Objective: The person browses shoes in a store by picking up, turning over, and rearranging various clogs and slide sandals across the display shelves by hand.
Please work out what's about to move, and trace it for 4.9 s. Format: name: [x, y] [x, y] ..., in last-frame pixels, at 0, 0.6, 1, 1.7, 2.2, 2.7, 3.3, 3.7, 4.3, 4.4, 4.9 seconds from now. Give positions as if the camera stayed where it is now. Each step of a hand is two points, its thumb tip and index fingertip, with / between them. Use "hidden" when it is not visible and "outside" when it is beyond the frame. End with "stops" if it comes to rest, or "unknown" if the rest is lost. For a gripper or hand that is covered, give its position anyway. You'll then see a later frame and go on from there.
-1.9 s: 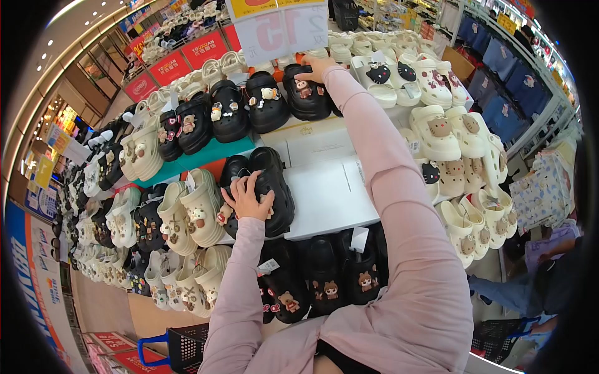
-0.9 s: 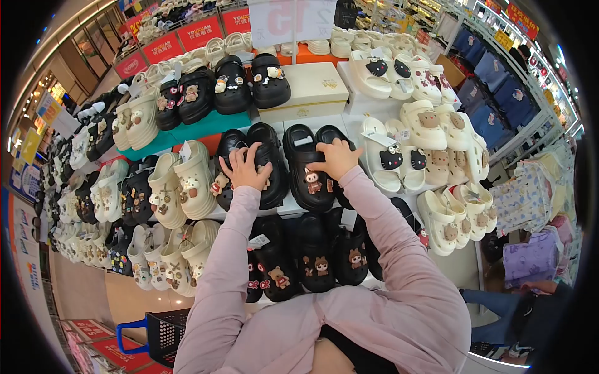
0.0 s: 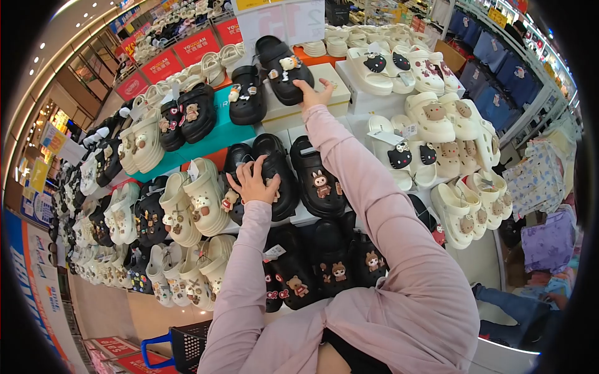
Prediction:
black clogs with white charms: [268, 82] [305, 84] stops
black teddy-bear clogs with grey tag: [261, 180] [261, 180] [261, 180] [261, 180] [261, 180] [261, 180] [261, 181] [241, 179] [262, 214] [270, 213] [294, 232]
left hand: [278, 179]/[264, 158] [277, 178]/[264, 158] [278, 176]/[265, 156] [269, 198]/[256, 184] [265, 257]/[252, 244] [275, 175]/[260, 156] [274, 177]/[256, 164] [271, 209]/[252, 206] [287, 280]/[275, 275] [284, 282]/[280, 278] [290, 305]/[292, 303]
right hand: [295, 81]/[321, 78] [334, 86]/[347, 86] [466, 373]/outside unknown

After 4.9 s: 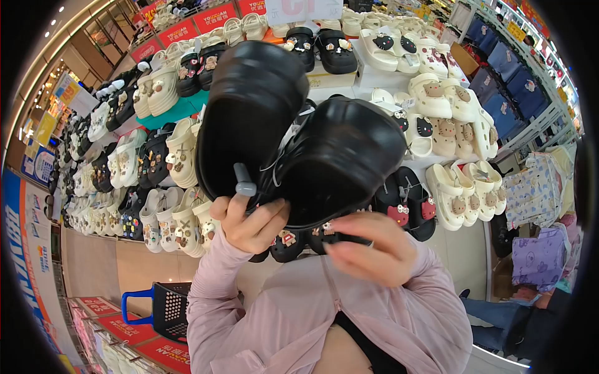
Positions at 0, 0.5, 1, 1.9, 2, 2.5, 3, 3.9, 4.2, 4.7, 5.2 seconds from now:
black teddy-bear clogs with grey tag: [290, 145] [312, 150] [302, 150] [307, 192] [313, 161] [314, 143] [319, 136] [288, 203] [289, 173] [298, 186] [281, 185]
left hand: [276, 216]/[279, 210] [298, 218]/[303, 207] [295, 222]/[299, 213] [264, 146]/[272, 123] [263, 131]/[271, 113] [183, 173]/[180, 156] [267, 223]/[276, 215] [236, 188]/[241, 172] [161, 178]/[205, 151] [270, 244]/[210, 190] [248, 233]/[202, 188]
right hand: [335, 259]/[334, 240] [295, 202]/[297, 189] [314, 227]/[321, 214] [335, 157]/[328, 150] [335, 154]/[330, 140] [324, 160]/[318, 149] [329, 155]/[321, 146] [348, 176]/[339, 156] [327, 223]/[358, 213] [335, 223]/[337, 213] [342, 215]/[336, 211]

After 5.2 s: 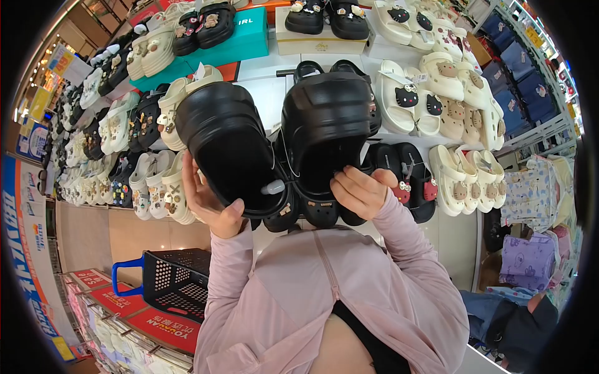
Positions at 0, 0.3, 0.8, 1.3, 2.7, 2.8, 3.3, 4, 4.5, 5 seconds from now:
black teddy-bear clogs with grey tag: [279, 148] [284, 126] [262, 103] [256, 103] [259, 106] [259, 106] [259, 106] [263, 102] [256, 84] [393, 100]
black clogs with teddy-bear charms: [277, 215] [277, 215] [277, 215] [277, 215] [277, 215] [277, 215] [266, 191] [429, 153] [443, 160] [449, 157]
left hand: [239, 199]/[190, 148] [253, 161]/[222, 123] [183, 159]/[188, 149] [264, 166]/[250, 161] [247, 176]/[244, 169] [243, 173]/[242, 165] [212, 152]/[210, 140] [248, 100]/[245, 79] [263, 101]/[256, 84] [397, 124]/[405, 90]
right hand: [345, 186]/[340, 181] [294, 180]/[281, 156] [253, 103]/[256, 82] [246, 98]/[244, 86] [279, 185]/[274, 167] [266, 198]/[258, 175] [241, 192]/[250, 177] [450, 137]/[453, 139] [452, 158]/[463, 150] [405, 131]/[422, 86]

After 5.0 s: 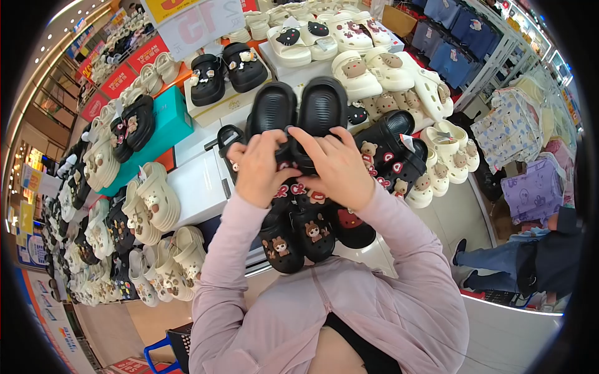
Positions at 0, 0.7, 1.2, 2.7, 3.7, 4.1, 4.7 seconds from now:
black clogs with bunny charms: [232, 148] [248, 155] [206, 170] [199, 183] stops
black clogs with white charms: [227, 73] [227, 73] [227, 73] [226, 75] [221, 75] [201, 90] [177, 102]
black teddy-bear clogs with grey tag: [298, 140] [330, 108] [339, 122] [253, 173] stops
left hand: [296, 174]/[284, 142] [267, 140]/[254, 126] [215, 164]/[196, 163] [199, 182]/[193, 176] stops
right hand: [304, 180]/[295, 131] [362, 141]/[358, 112] [365, 140]/[371, 105] [205, 67]/[218, 51] [190, 73]/[197, 56] [174, 91]/[181, 73] [153, 108]/[156, 75]

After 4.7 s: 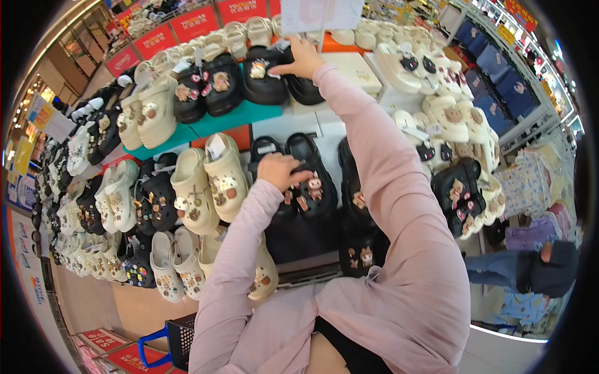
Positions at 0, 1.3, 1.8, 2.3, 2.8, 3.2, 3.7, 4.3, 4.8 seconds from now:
black clogs with white charms: [283, 78] [286, 77] [286, 77] [286, 77] [286, 77] [284, 76] [283, 77] [264, 74] [224, 84]
black clogs with brown doll charms: [361, 254] [320, 259] [312, 256] [307, 254] [313, 253] stops
black clogs with teddy-bear charms: [208, 89] [208, 89] [208, 89] [208, 89] [206, 89] [206, 89] [200, 84] [173, 61] [166, 79]
left hand: [308, 176]/[296, 168] [296, 247]/[292, 234] [297, 268]/[294, 244] [278, 222]/[275, 200] [204, 87]/[212, 97] [208, 93]/[210, 97] [195, 96]/[205, 99] [167, 95]/[177, 88] [158, 116]/[168, 106]
right hand: [272, 72]/[284, 37] [324, 267]/[320, 253] [331, 265]/[328, 242] [327, 269]/[325, 238] [315, 88]/[345, 67] [307, 83]/[326, 79] [310, 83]/[328, 80] [284, 81]/[307, 74] [225, 92]/[252, 85]

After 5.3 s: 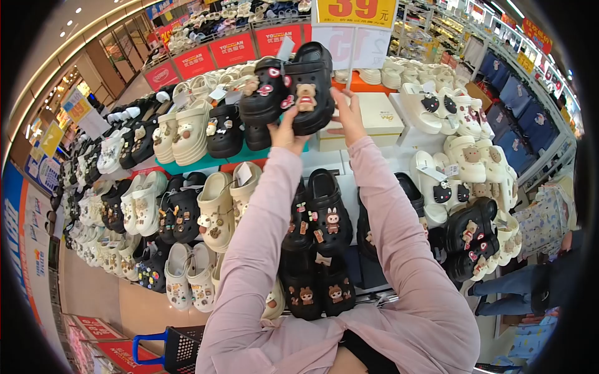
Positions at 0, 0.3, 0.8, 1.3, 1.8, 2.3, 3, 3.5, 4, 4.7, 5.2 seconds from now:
black teddy-bear clogs with grey tag: [388, 215] [388, 215] [388, 215] [398, 219] [403, 197] [391, 183] [385, 202] stops
black clogs with teddy-bear charms: [473, 237] [473, 237] [473, 237] [473, 237] [473, 237] [473, 237] [473, 237] [466, 237] [469, 261] [385, 284] [391, 283]
black clogs with teddy-bear charms: [286, 92] [321, 109] [322, 112] stops
left hand: [296, 107]/[280, 102] [332, 122]/[311, 119] [301, 120]/[304, 132] [349, 205]/[339, 176] [368, 287]/[370, 276] [356, 301]/[355, 290] [355, 303]/[355, 292] [354, 303]/[354, 294] [352, 305]/[353, 297] [346, 307]/[349, 296] [392, 307]/[369, 290]
right hand: [332, 91]/[343, 92] [346, 114]/[353, 112] [337, 117]/[353, 105] [388, 220]/[388, 194] [397, 195]/[404, 179] [384, 185]/[389, 166] [415, 199]/[427, 167] [478, 228]/[489, 219] [476, 270]/[487, 260] [388, 295]/[388, 276] [424, 285]/[430, 255]

